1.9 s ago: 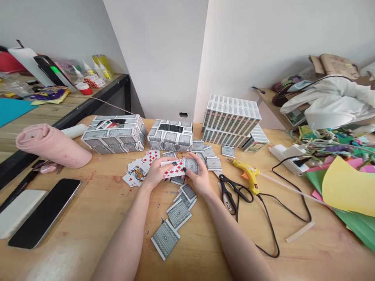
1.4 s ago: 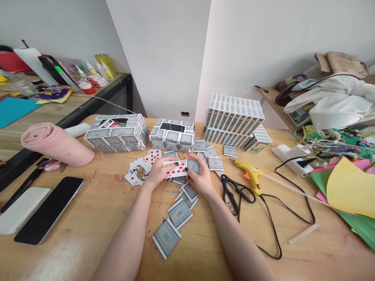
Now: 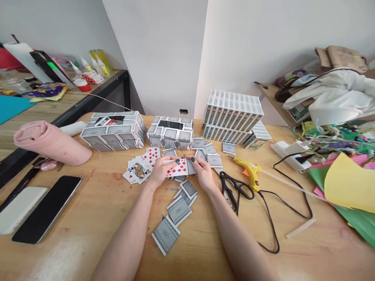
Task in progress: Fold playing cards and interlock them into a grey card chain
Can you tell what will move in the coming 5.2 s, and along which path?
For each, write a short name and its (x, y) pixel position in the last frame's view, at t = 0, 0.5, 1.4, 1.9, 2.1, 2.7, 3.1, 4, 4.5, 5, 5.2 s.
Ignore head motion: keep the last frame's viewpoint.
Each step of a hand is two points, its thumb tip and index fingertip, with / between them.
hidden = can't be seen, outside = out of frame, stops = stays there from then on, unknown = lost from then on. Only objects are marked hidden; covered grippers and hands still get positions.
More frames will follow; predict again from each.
grey interlocked card chain: (187, 166) (188, 167) (187, 167) (187, 167) (186, 167) (186, 167) (186, 168) (188, 163) (188, 163) (197, 159) (196, 158)
left hand: (178, 163)/(181, 160) (180, 163)/(182, 160) (180, 163)/(180, 157) (180, 163)/(180, 158) (182, 162)/(180, 158) (180, 161)/(181, 157) (181, 161)/(182, 156) (183, 160)/(181, 166) (186, 161)/(183, 168) (165, 153)/(167, 151) (175, 160)/(169, 150)
right hand: (192, 160)/(184, 156) (191, 160)/(184, 157) (190, 160)/(183, 156) (189, 161)/(182, 157) (188, 161)/(181, 157) (187, 161)/(181, 158) (186, 162)/(181, 158) (192, 158)/(192, 153) (189, 160)/(192, 152) (200, 154)/(202, 156) (205, 152)/(202, 160)

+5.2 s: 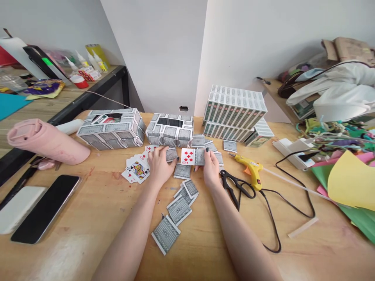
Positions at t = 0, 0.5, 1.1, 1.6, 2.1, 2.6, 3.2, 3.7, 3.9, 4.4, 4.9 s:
grey interlocked card chain: (196, 157) (192, 157) (192, 157) (190, 157) (190, 158) (186, 158) (186, 159) (186, 159) (186, 159) (186, 157) (188, 151)
left hand: (175, 158)/(169, 148) (172, 152)/(171, 150) (166, 148)/(167, 144) (172, 151)/(168, 141) (172, 150)/(168, 142) (173, 152)/(171, 144) (176, 154)/(175, 147) (180, 157)/(178, 148) (182, 159)/(177, 148) (184, 161)/(177, 145) (165, 152)/(161, 145)
right hand: (205, 150)/(202, 158) (193, 157)/(199, 155) (193, 157)/(199, 153) (191, 158)/(197, 154) (190, 158)/(197, 157) (191, 158)/(197, 158) (190, 159)/(197, 158) (190, 159)/(197, 158) (190, 160)/(196, 159) (191, 158)/(196, 159) (196, 154)/(200, 156)

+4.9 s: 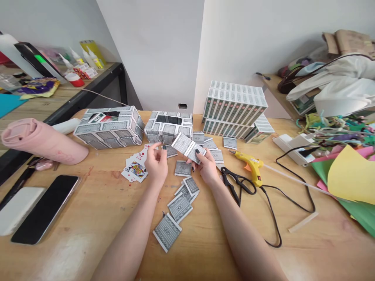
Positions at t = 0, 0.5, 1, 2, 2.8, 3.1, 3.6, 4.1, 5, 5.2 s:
grey interlocked card chain: (188, 148) (187, 148) (188, 147) (183, 149) (168, 147) (162, 146) stops
red diamond playing card: (149, 150) (147, 150) (156, 149) (184, 163) (184, 164) (192, 147) (194, 146) (191, 151) stops
left hand: (164, 150)/(161, 143) (160, 156)/(157, 145) (157, 154)/(155, 145) (183, 158)/(186, 158) unknown
right hand: (196, 152)/(200, 154) (196, 152)/(199, 154) (196, 151)/(198, 154) (191, 154)/(194, 155) (190, 156)/(189, 154) (198, 150)/(201, 151) (200, 149)/(204, 150) (194, 153)/(195, 146) stops

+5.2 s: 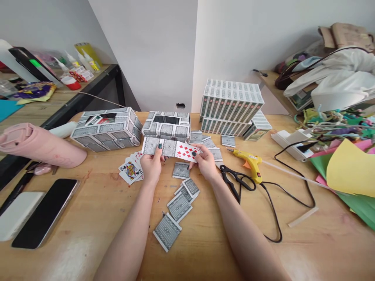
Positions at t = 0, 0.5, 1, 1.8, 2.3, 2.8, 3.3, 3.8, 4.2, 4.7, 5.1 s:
grey interlocked card chain: (161, 147) (161, 147) (162, 147) (157, 156) (160, 159) (160, 159) (162, 160) (164, 160) (166, 161) (171, 153) (172, 151)
red diamond playing card: (186, 151) (187, 152) (187, 153) (174, 175) (172, 178) (171, 179) (171, 180) (173, 180) (174, 183) (187, 166) (189, 158)
left hand: (161, 147)/(162, 159) (162, 148)/(161, 158) (164, 148)/(162, 157) (137, 142)/(152, 135) (139, 142)/(158, 139) (139, 141)/(159, 141) (142, 142)/(161, 142) (145, 142)/(164, 143) (149, 143)/(167, 140) (176, 154)/(176, 151) (175, 155)/(173, 153)
right hand: (193, 155)/(191, 146) (193, 155)/(191, 147) (193, 154)/(191, 147) (172, 175)/(170, 177) (167, 175)/(170, 178) (165, 180)/(167, 181) (165, 187)/(166, 178) (166, 185)/(167, 177) (169, 171)/(171, 174) (190, 154)/(192, 161) (212, 156)/(219, 147)

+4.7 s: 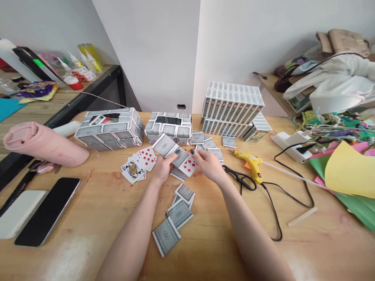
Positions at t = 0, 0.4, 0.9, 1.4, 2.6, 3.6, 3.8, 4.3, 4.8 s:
grey interlocked card chain: (173, 153) (174, 151) (170, 147) (169, 147) (179, 152) (182, 151) (179, 154) (172, 158) (171, 162)
red diamond playing card: (189, 165) (191, 158) (188, 149) (188, 149) (194, 156) hidden hidden hidden hidden
folded grey card: (216, 155) (214, 155) (205, 157) (205, 157) (209, 159) hidden hidden hidden hidden
left hand: (178, 153)/(178, 151) (177, 155)/(175, 153) (173, 150)/(171, 144) (173, 149)/(171, 145) (179, 154)/(179, 156) (172, 148)/(175, 146) (159, 144)/(165, 139) (156, 146)/(159, 138) (153, 145)/(157, 148)
right hand: (192, 154)/(194, 161) (213, 156)/(220, 148) (204, 157)/(206, 155) (203, 156)/(203, 154) (204, 150)/(201, 149) (197, 152)/(195, 150) (189, 162)/(185, 155) (180, 173)/(182, 155) (179, 177)/(183, 161)

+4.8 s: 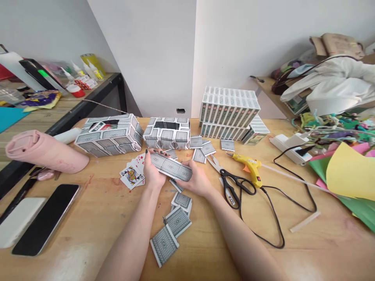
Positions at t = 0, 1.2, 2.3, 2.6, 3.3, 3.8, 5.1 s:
grey interlocked card chain: (170, 167) (170, 159) (161, 160) (153, 165) (164, 171) (170, 195) (170, 195)
folded grey card: (178, 221) (178, 221) (178, 221) (178, 221) (193, 182) (197, 181) hidden
folded grey card: (176, 185) (176, 185) (176, 185) (171, 178) (192, 163) (194, 164) (192, 161)
red diamond playing card: (143, 162) (143, 162) (143, 162) (143, 162) (143, 162) (143, 162) (164, 170)
left hand: (151, 151)/(155, 154) (155, 153)/(157, 144) (164, 156)/(165, 154) (156, 153)/(155, 167) (167, 161)/(166, 168) (162, 177)/(157, 184) (165, 161)/(164, 159)
right hand: (178, 182)/(181, 166) (183, 168)/(180, 167) (185, 165)/(181, 165) (166, 203)/(163, 191) (197, 173)/(190, 168) (207, 172)/(201, 168) (197, 157)/(196, 161)

